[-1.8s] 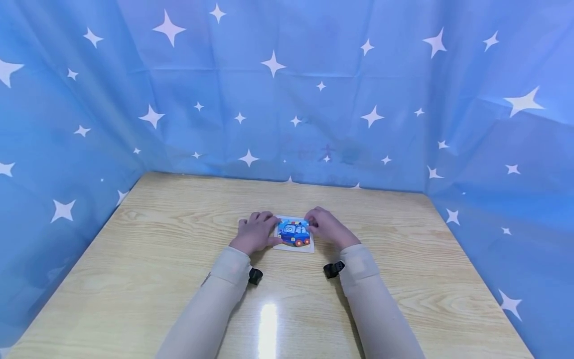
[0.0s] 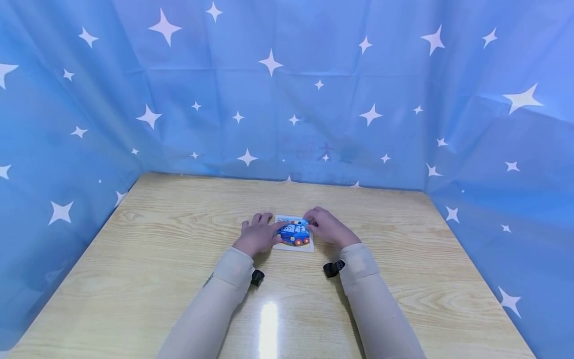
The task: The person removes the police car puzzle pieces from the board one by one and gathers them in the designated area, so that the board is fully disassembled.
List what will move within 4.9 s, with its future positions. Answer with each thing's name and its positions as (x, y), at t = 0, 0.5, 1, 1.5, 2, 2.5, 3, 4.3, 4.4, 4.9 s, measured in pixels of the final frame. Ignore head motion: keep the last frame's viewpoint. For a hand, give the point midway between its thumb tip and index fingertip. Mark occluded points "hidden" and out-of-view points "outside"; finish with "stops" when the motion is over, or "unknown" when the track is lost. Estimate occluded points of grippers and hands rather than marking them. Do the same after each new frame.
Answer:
light blue corner puzzle piece: (304, 223) (304, 222) (306, 220) (323, 216) (343, 217) (364, 217) (372, 225) hidden hidden (372, 224)
right hand: (311, 224) (312, 224) (315, 220) (331, 216) (351, 216) (372, 217) (382, 220) (365, 210) (349, 210) (310, 223)

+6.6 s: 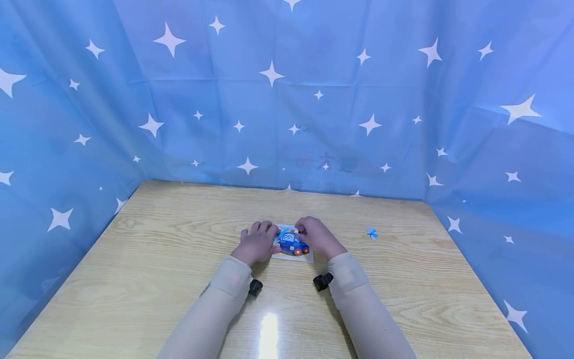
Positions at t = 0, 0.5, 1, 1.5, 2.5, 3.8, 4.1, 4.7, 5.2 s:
puzzle piece with police siren: (293, 230) (293, 231) (294, 229) (300, 226) (316, 224) (336, 222) (338, 223) (347, 225) (349, 228)
right hand: (302, 233) (302, 232) (302, 232) (311, 228) (327, 225) (346, 224) (349, 225) (357, 227) (360, 229)

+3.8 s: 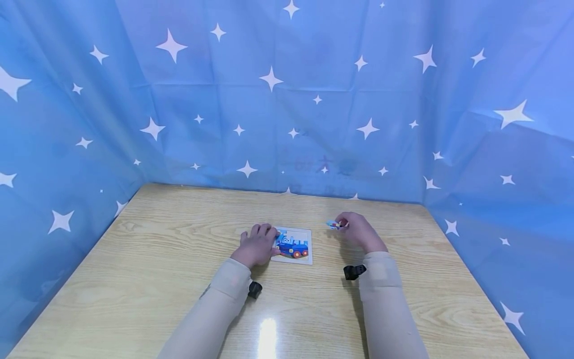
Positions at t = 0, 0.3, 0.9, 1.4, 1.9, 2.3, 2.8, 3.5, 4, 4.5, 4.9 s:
puzzle piece with police siren: (335, 224) (337, 225) (346, 227) (347, 230) stops
right hand: (345, 226) (347, 227) (355, 229) (358, 231) (358, 233) (367, 227) (355, 239) (338, 226) (304, 237) (300, 243) (293, 238)

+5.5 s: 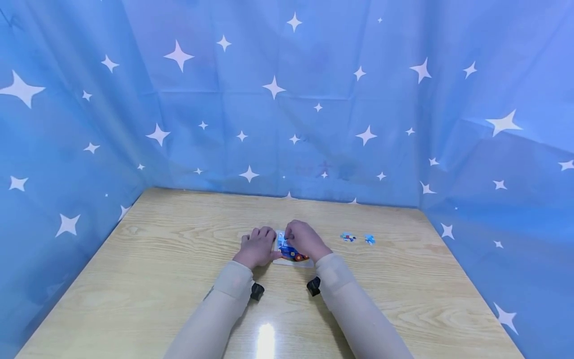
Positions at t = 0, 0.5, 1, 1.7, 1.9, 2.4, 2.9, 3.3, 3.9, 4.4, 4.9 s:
light blue corner puzzle piece: (281, 237) (281, 237) (281, 237) (282, 237) (282, 237) (281, 237) (283, 237) (284, 237) (284, 234) (291, 234) (298, 234)
right hand: (293, 240) (291, 238) (291, 237) (290, 236) (290, 236) (291, 237) (291, 237) (291, 236) (293, 235) (300, 234) (306, 234)

